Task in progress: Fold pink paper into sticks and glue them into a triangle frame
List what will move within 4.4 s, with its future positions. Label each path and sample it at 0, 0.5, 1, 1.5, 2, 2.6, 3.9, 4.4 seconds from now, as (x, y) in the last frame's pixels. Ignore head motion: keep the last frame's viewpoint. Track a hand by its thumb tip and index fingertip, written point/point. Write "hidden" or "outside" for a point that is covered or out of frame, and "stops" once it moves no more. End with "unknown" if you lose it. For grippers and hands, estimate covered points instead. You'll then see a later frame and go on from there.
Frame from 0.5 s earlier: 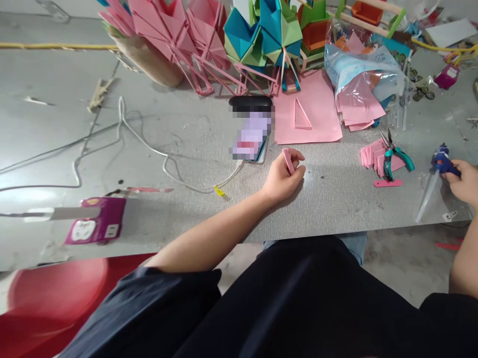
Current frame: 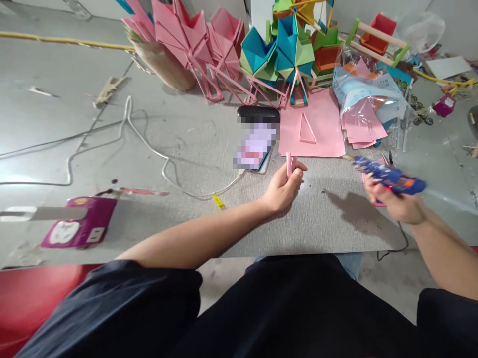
long pink paper stick: (290, 165) (292, 174) (295, 176) (296, 177) (296, 177) (296, 177) (292, 184) (289, 189)
blue hot glue gun: (388, 177) (325, 177) (317, 185) (312, 183) (312, 184) (312, 184) hidden (427, 187)
left hand: (302, 168)/(304, 173) (303, 176)/(312, 187) (310, 179)/(311, 199) (311, 181)/(307, 200) (311, 181)/(307, 199) (310, 181)/(307, 199) (305, 193)/(311, 188) (301, 206)/(306, 182)
right hand: (374, 184)/(371, 185) (329, 203)/(328, 198) (320, 208)/(322, 203) (316, 207)/(324, 202) stops

